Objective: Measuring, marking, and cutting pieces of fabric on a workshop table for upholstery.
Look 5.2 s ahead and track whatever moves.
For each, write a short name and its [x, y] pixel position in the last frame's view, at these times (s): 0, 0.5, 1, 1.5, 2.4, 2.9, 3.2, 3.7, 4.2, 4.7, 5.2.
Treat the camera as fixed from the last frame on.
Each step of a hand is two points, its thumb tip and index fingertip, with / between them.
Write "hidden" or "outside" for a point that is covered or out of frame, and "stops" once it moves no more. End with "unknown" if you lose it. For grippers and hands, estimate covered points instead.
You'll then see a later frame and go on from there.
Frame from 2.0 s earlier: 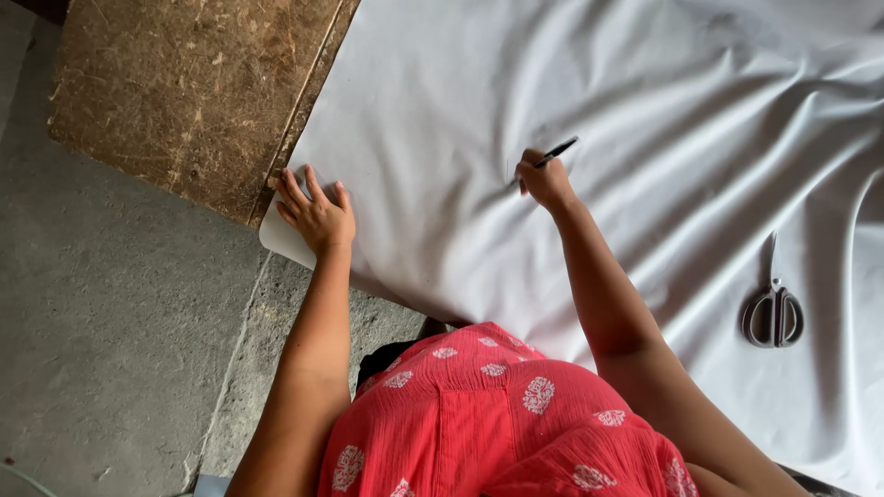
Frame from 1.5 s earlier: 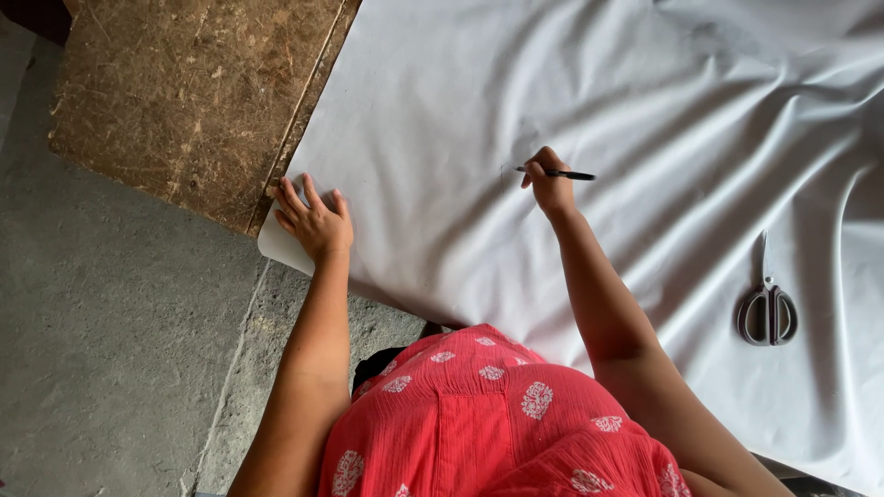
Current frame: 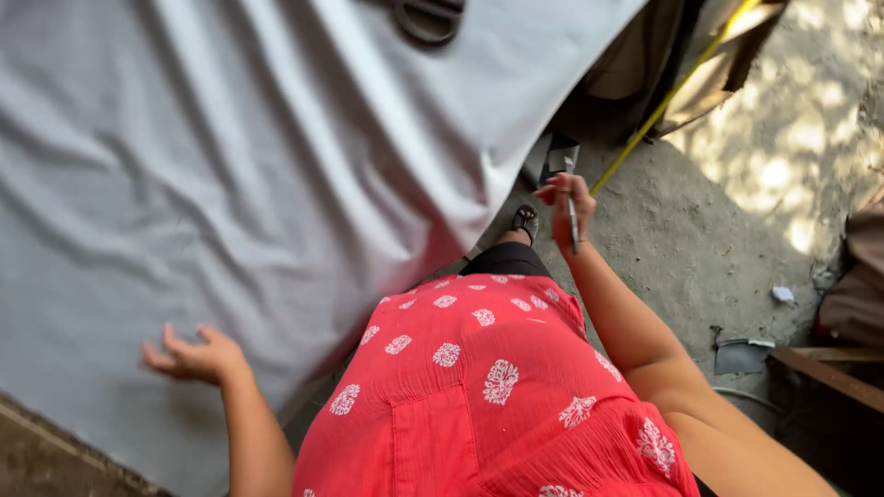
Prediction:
black pen: [572, 210] [668, 154] [657, 121] [664, 139] [471, 240] [367, 242] [406, 198] [406, 227] [582, 169] [415, 242] [401, 237]
long yellow ruler: [673, 94] [673, 94] [662, 104] [712, 92] [512, 182] [357, 239] [366, 226] [366, 253] [362, 247] [362, 247] [348, 267]
large light grey fabric sheet: [262, 166] [262, 166] [262, 166] [262, 166] [262, 166] [262, 166] [262, 166] [312, 186] [330, 181] [297, 212] [124, 156]
left hand: [197, 331]/[165, 326] [499, 111]/[483, 77] [524, 89]/[498, 59] [531, 90]/[503, 63] [244, 409]/[237, 409] [249, 432]/[215, 440] [232, 445]/[220, 441] [154, 462]/[134, 468] [86, 400]/[56, 420] [49, 407]/[34, 408] [104, 487]/[94, 484]
right hand: [564, 176]/[550, 182] [658, 148]/[657, 158] [649, 111]/[661, 122] [675, 118]/[675, 126] [450, 246]/[432, 239] [361, 248]/[328, 254] [405, 210]/[375, 206] [385, 225]/[378, 209] [558, 164]/[576, 158] [406, 222]/[389, 206] [393, 241]/[370, 239]

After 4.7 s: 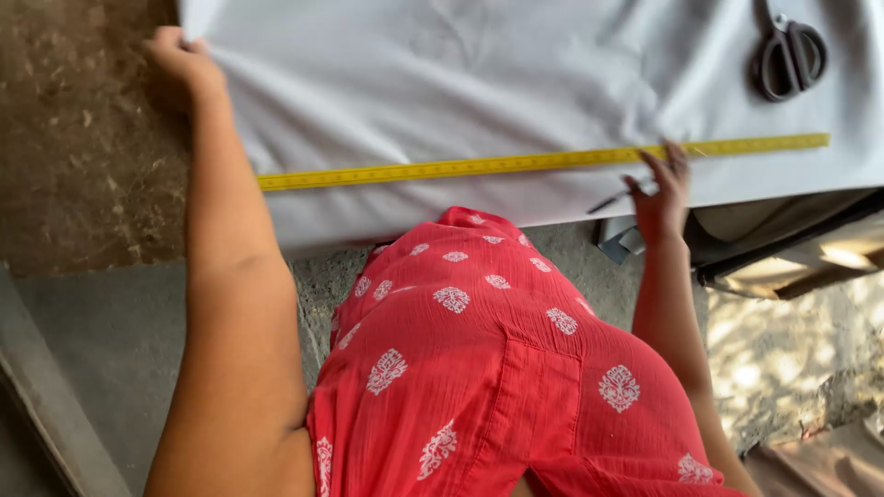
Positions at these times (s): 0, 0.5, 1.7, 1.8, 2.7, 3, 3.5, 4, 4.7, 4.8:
black pen: [620, 195] [616, 181] [651, 185] [646, 182] [658, 51] outside outside outside [608, 12] [628, 86]
long yellow ruler: [539, 162] [504, 169] [471, 181] [470, 182] [540, 16] outside outside outside outside [534, 35]
large light grey fabric sheet: [539, 90] outside stops
left hand: [196, 46]/[186, 34] [169, 159]/[162, 148] [176, 176]/[149, 158] [172, 178]/[148, 159] outside outside outside outside outside [457, 6]/outside
right hand: [627, 174]/[638, 151] [598, 179]/[591, 162] [617, 177]/[617, 179] [615, 172]/[616, 177] [633, 27]/[639, 16] outside outside outside outside [602, 47]/[625, 42]

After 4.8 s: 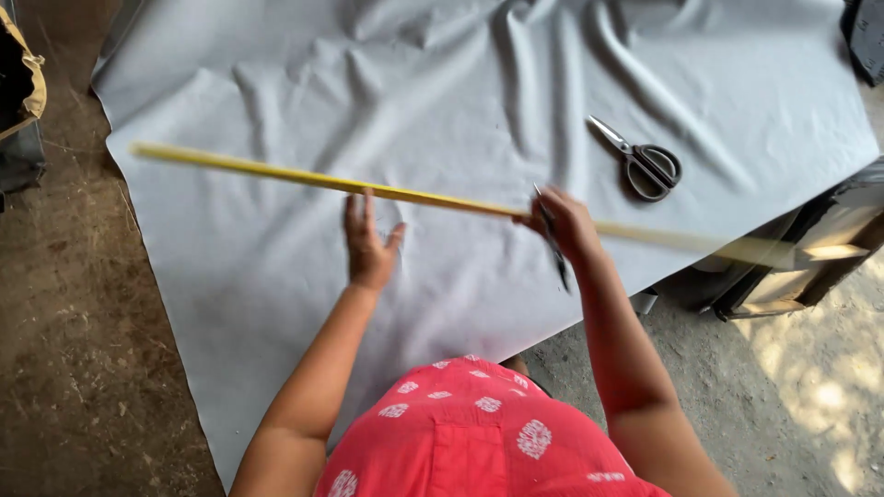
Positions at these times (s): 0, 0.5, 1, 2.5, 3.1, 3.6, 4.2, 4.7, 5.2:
black pen: [551, 237] [594, 401] [610, 381] [600, 403] [594, 405] [595, 404] [558, 136] [492, 34] [554, 415]
long yellow ruler: [470, 206] [508, 272] [504, 279] [518, 301] [521, 303] [518, 292] [491, 209] [490, 201] [492, 215]
left hand: [403, 225]/[368, 190] [522, 295]/[507, 254] [518, 299]/[502, 258] [513, 263]/[503, 228] [520, 266]/[503, 233] [519, 265]/[502, 229] [518, 292]/[503, 242] [520, 292]/[505, 241] [514, 286]/[501, 234]
right hand: [519, 218]/[534, 210] [580, 367]/[561, 372] [595, 348]/[574, 352] [542, 382]/[562, 377] [545, 376]/[569, 377] [548, 376]/[566, 376] [534, 118]/[526, 117] [481, 26]/[493, 43] [579, 426]/[543, 446]

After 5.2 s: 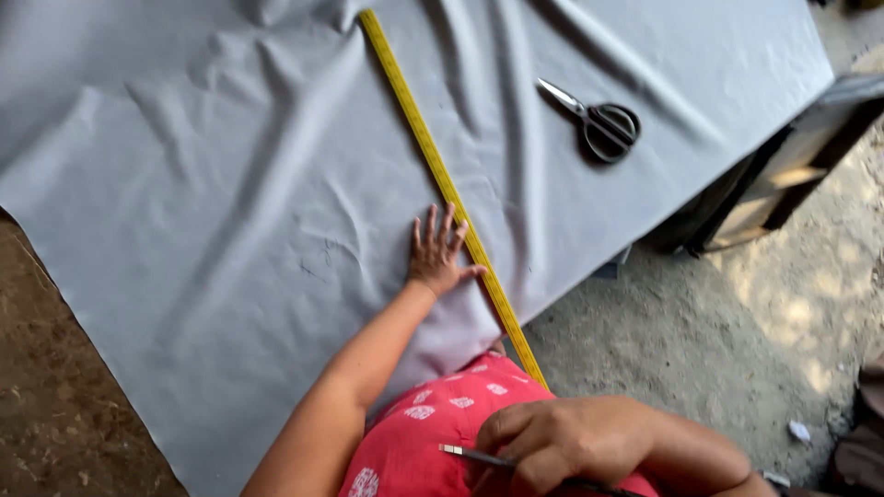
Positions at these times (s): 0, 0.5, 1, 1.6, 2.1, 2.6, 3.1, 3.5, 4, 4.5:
black pen: [532, 469] [636, 436] [584, 368] [534, 154] [494, 154] [585, 390] [496, 302] [516, 244] [443, 272] [404, 268]
long yellow ruler: [453, 200] [487, 222] [497, 234] [474, 179] [482, 192] [471, 198] [281, 272] [252, 415] [314, 400] [294, 374]
left hand: [487, 271]/[466, 219] [506, 256]/[482, 206] [511, 251]/[486, 205] [515, 255]/[490, 205] [514, 252]/[492, 203] [501, 258]/[479, 223] [352, 313]/[354, 299] [303, 480]/[315, 470] [349, 452]/[342, 443] [351, 441]/[344, 439]
right hand: [558, 496]/[525, 496] [582, 446]/[594, 419] [561, 368]/[579, 363] [521, 144]/[516, 146] [484, 149]/[477, 146] [580, 357]/[578, 355] [482, 316]/[473, 307] [503, 249]/[496, 252] [438, 280]/[436, 286] [395, 273]/[397, 279]

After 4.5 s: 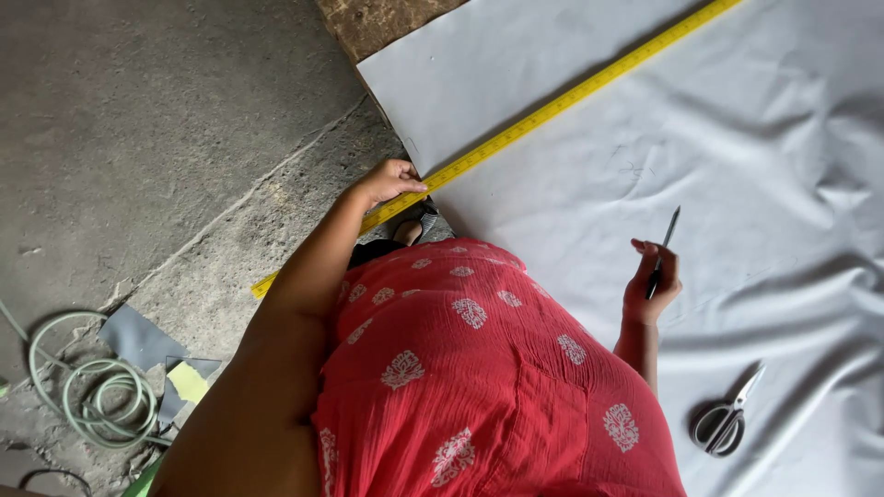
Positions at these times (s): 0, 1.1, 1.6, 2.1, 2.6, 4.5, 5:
black pen: [662, 254] [811, 18] [801, 15] [792, 12] outside hidden outside
long yellow ruler: [504, 138] [528, 108] [533, 92] [534, 88] [512, 118] hidden hidden
large light grey fabric sheet: [677, 207] [677, 207] [677, 207] [677, 207] [677, 207] [677, 207] [681, 270]
left hand: [428, 190]/[423, 182] [404, 182]/[394, 160] [411, 180]/[407, 170] [404, 170]/[400, 165] [388, 189]/[390, 189] unknown
right hand: [656, 246]/[645, 247] [816, 9]/[806, 6] unknown

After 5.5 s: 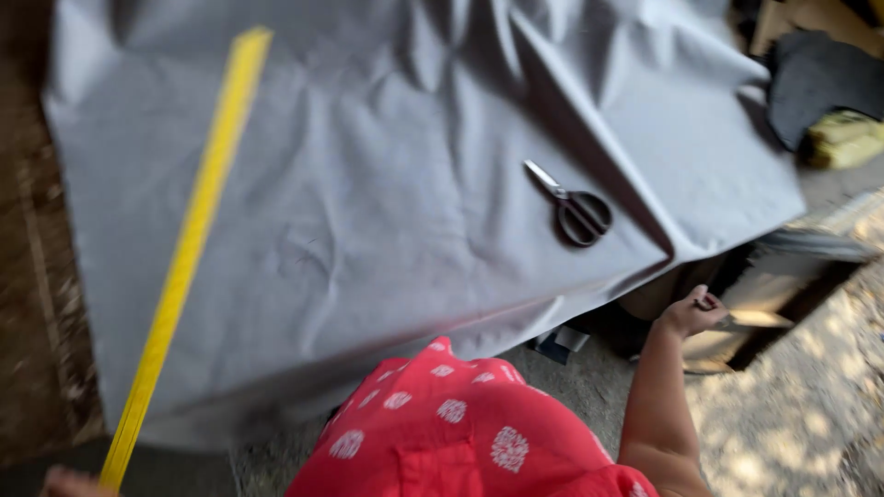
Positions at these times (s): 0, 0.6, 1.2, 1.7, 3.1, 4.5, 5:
black pen: [711, 312] [490, 183] [447, 92] [440, 65] [157, 77] [522, 144] [681, 127]
long yellow ruler: [177, 290] [283, 168] [240, 113] [252, 95] [244, 102] [368, 128] [582, 72]
left hand: [43, 446]/[58, 449] [173, 162]/[137, 157] [171, 125]/[106, 116] [172, 105]/[117, 110] [180, 114]/[116, 111] [498, 416]/[543, 403] unknown
right hand: [712, 281]/[712, 291] [464, 189]/[475, 171] [417, 116]/[433, 95] [413, 94]/[427, 71] [135, 72]/[146, 85] [507, 170]/[513, 155] [653, 142]/[666, 134]

